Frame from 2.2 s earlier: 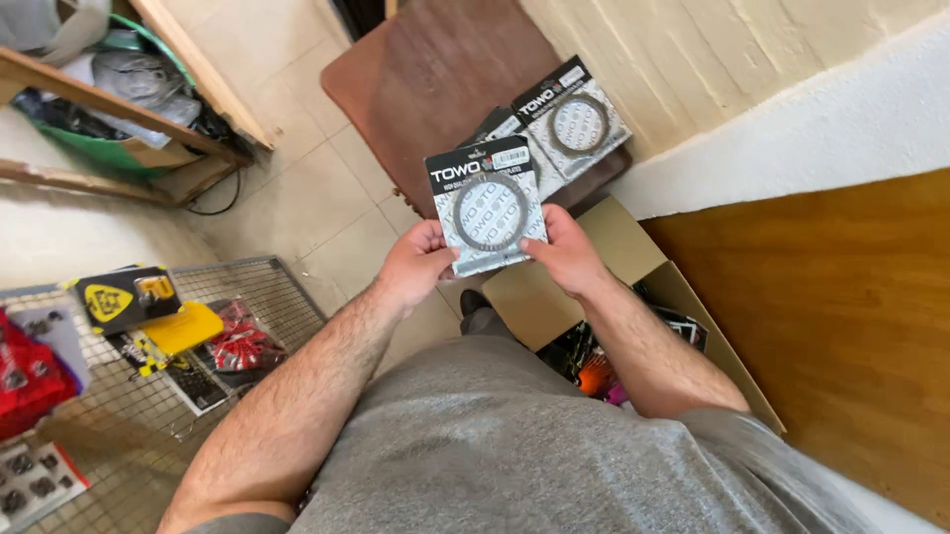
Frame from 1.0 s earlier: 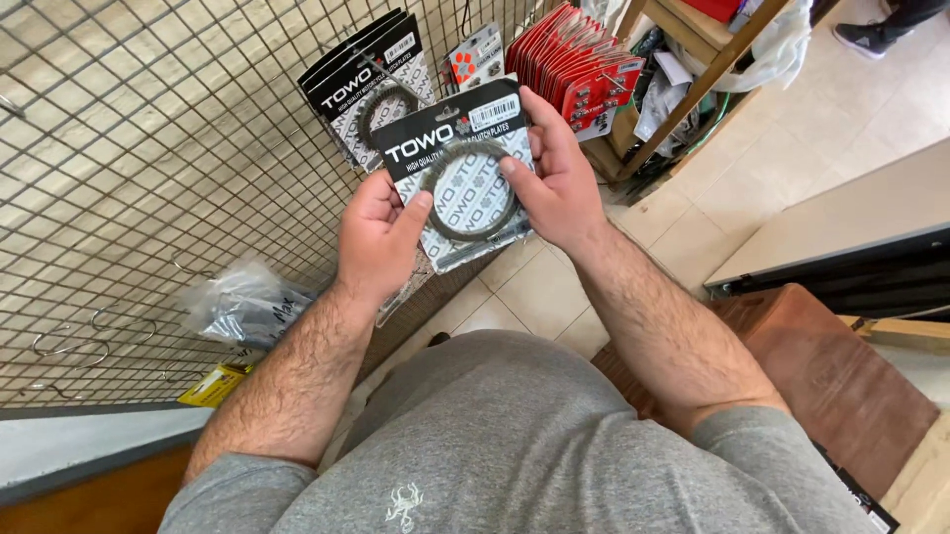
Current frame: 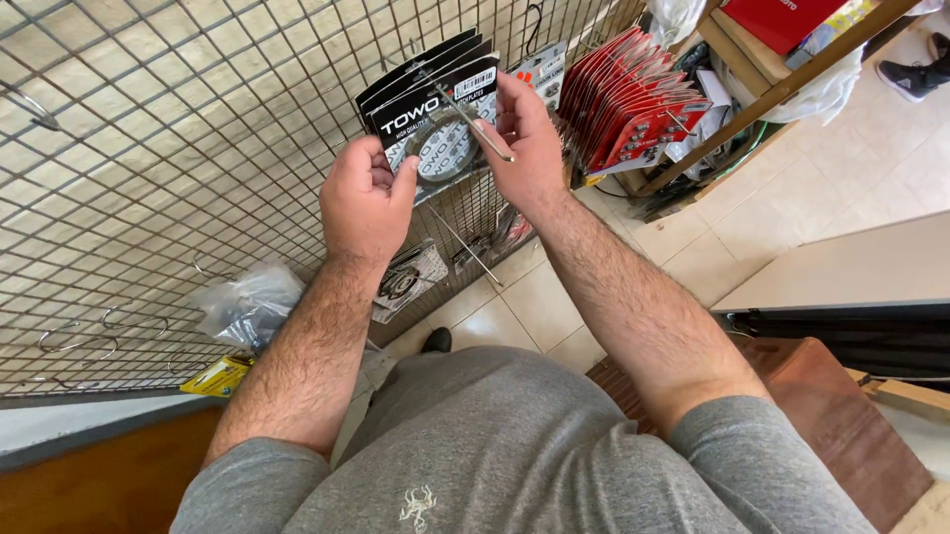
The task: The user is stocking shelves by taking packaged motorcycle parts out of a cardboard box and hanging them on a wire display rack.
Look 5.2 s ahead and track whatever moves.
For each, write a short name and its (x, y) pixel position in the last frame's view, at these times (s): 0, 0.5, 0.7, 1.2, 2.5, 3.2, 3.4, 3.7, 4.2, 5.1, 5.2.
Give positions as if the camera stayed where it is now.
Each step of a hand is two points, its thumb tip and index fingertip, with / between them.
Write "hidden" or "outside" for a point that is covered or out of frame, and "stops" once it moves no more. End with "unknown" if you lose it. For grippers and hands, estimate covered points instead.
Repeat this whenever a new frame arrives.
TOWO clutch plate pack: (772, 525) (772, 525) (772, 525) (772, 525) (799, 483) (605, 264) (555, 227) (522, 214) (495, 187) (449, 124) (449, 124)
left hand: (412, 161)/(389, 155) (488, 248)/(468, 244) (588, 333)/(598, 312) (713, 458)/(714, 447) (785, 486)/(799, 467) (572, 313)/(564, 276) (527, 282)/(512, 249) (498, 265)/(482, 234) (476, 236)/(458, 206) (546, 290)/(545, 272) (595, 318)/(603, 299)
right hand: (481, 123)/(492, 75) (547, 221)/(564, 183) (627, 336)/(636, 319) outside (837, 532)/(866, 532) (666, 280)/(699, 223) (615, 235)/(648, 172) (576, 213)/(598, 148) (538, 185)/(556, 124) (593, 278)/(603, 259) (628, 328)/(637, 314)

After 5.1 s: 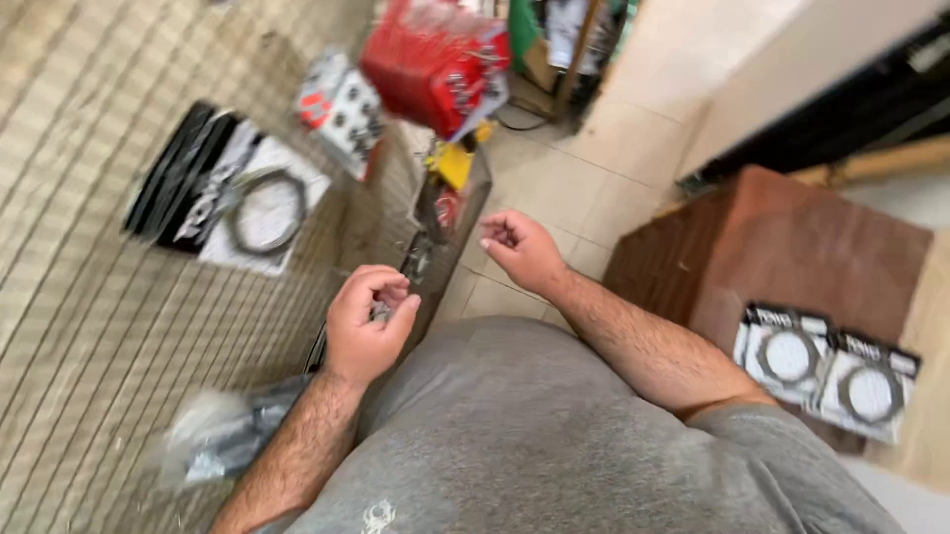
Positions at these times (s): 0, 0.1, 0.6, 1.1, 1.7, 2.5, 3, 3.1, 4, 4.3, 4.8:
TOWO clutch plate pack: (784, 353) (784, 353) (784, 353) (749, 351) (757, 361) (516, 266) (327, 236) (324, 237) (268, 195) (261, 193) (261, 193)
left hand: (415, 293)/(401, 280) (477, 291)/(471, 271) (699, 349)/(697, 331) (729, 361)/(704, 336) (746, 359)/(728, 340) (479, 322)/(461, 295) (318, 299)/(286, 281) (316, 299)/(284, 282) (256, 256)/(232, 264) (318, 303)/(287, 302) (577, 314)/(580, 294)
right hand: (486, 243)/(485, 220) (547, 267)/(548, 249) (775, 382)/(801, 377) (719, 375)/(730, 376) (755, 402)/(792, 389) (563, 278)/(561, 245) (366, 223)/(338, 177) (361, 222)/(330, 178) (291, 185)/(275, 154) (407, 216)/(399, 186) (660, 337)/(662, 327)

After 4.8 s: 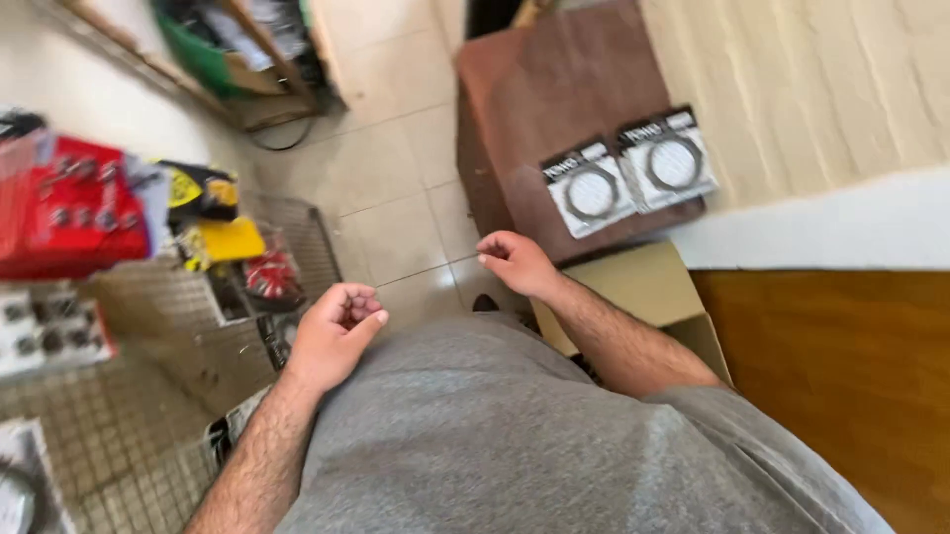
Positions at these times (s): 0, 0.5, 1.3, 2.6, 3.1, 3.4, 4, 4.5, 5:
TOWO clutch plate pack: (588, 190) (582, 184) (536, 208) outside outside outside outside stops
left hand: (380, 316)/(372, 295) (515, 260)/(511, 248) (521, 228)/(522, 205) outside outside outside outside (327, 339)/(318, 329) (503, 252)/(501, 251)
right hand: (483, 259)/(480, 248) (578, 219)/(585, 216) (578, 219)/(614, 179) outside outside outside (48, 408)/outside (453, 238)/(452, 226) (646, 183)/(658, 183)

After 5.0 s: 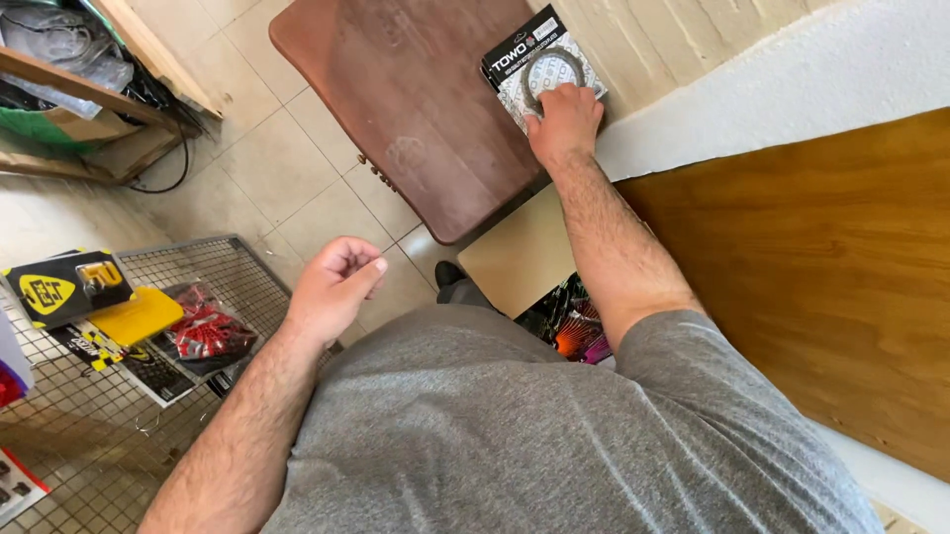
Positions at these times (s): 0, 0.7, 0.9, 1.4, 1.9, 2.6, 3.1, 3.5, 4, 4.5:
TOWO clutch plate pack: (543, 74) (409, 189) (380, 224) (173, 382) outside outside outside outside stops
left hand: (383, 263)/(381, 262) (405, 227)/(393, 212) (378, 255)/(364, 222) (186, 443)/(155, 432) outside outside outside outside (281, 349)/(271, 341) (417, 234)/(413, 221)
right hand: (527, 117)/(541, 113) (438, 219)/(445, 199) (430, 225)/(417, 178) (240, 329)/(207, 285) outside outside outside (97, 500)/(53, 511) (444, 137)/(446, 117) (513, 116)/(521, 104)

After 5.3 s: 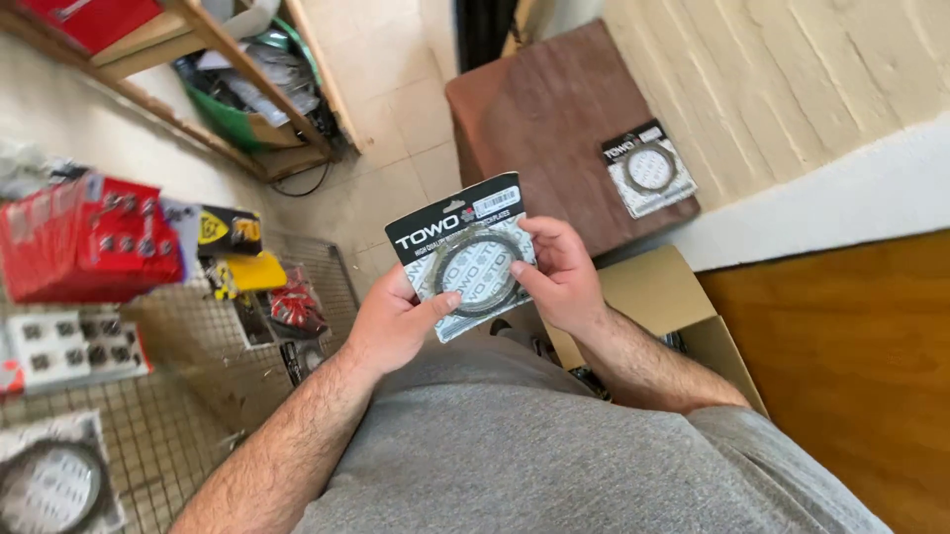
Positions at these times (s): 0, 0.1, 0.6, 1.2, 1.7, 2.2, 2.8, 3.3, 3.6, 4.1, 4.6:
TOWO clutch plate pack: (469, 260) (425, 278) (195, 424) (87, 474) (97, 452) (88, 466) (69, 464) stops
TOWO clutch plate pack: (647, 169) (647, 169) (647, 169) (647, 169) (647, 169) (647, 169) (647, 169) (647, 169) (647, 169) (667, 161) (596, 158)
left hand: (454, 297)/(451, 266) (407, 326)/(398, 289) (171, 503)/(153, 474) outside outside/(39, 524) (66, 532)/outside (173, 501)/(187, 517) (339, 366)/(336, 352) (414, 292)/(417, 282) (535, 226)/(535, 222) (601, 181)/(591, 179)
right hand: (512, 266)/(522, 221) (471, 279)/(477, 229) (237, 386)/(187, 340) (97, 426)/outside (105, 405)/(14, 400) (89, 431)/outside (152, 408)/(93, 395) (435, 296)/(429, 284) (578, 231)/(583, 218) (647, 193)/(653, 185) (581, 199)/(591, 193)

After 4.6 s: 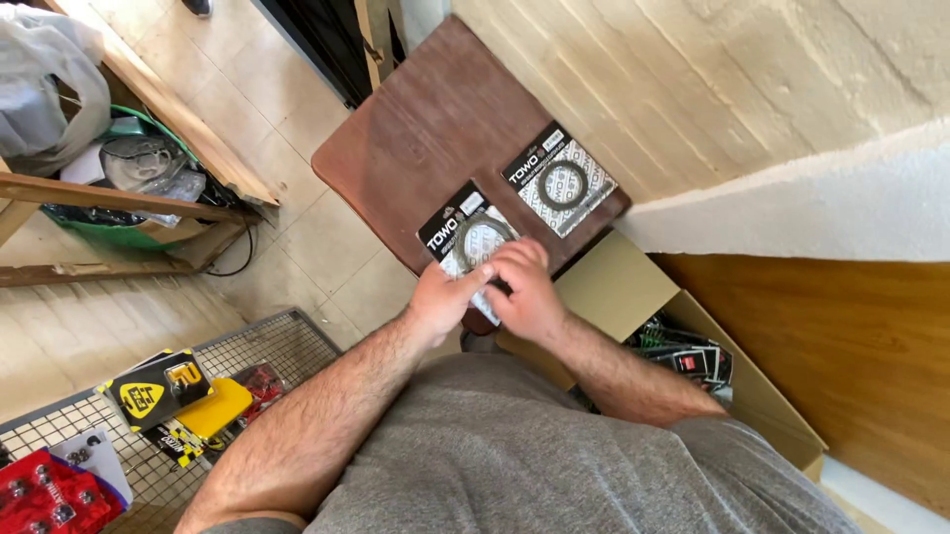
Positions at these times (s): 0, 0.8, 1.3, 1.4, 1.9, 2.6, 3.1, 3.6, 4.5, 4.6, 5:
TOWO clutch plate pack: (475, 245) (355, 364) outside outside outside outside outside hidden hidden hidden hidden
small TOWO clutch plate pack: (560, 179) (560, 179) (560, 179) (560, 179) (560, 179) (560, 179) (560, 179) (560, 179) (492, 233) (486, 237) (453, 259)
left hand: (490, 266)/(482, 256) (340, 408)/(322, 379) outside outside outside outside outside (309, 412)/(298, 398) (510, 238)/(502, 230) (491, 252)/(486, 242) (428, 296)/(422, 268)
right hand: (476, 289)/(485, 279) (407, 342)/(394, 311) outside outside outside outside outside (488, 256)/(488, 240) (498, 255)/(501, 250) (484, 273)/(484, 253) (479, 254)/(477, 219)

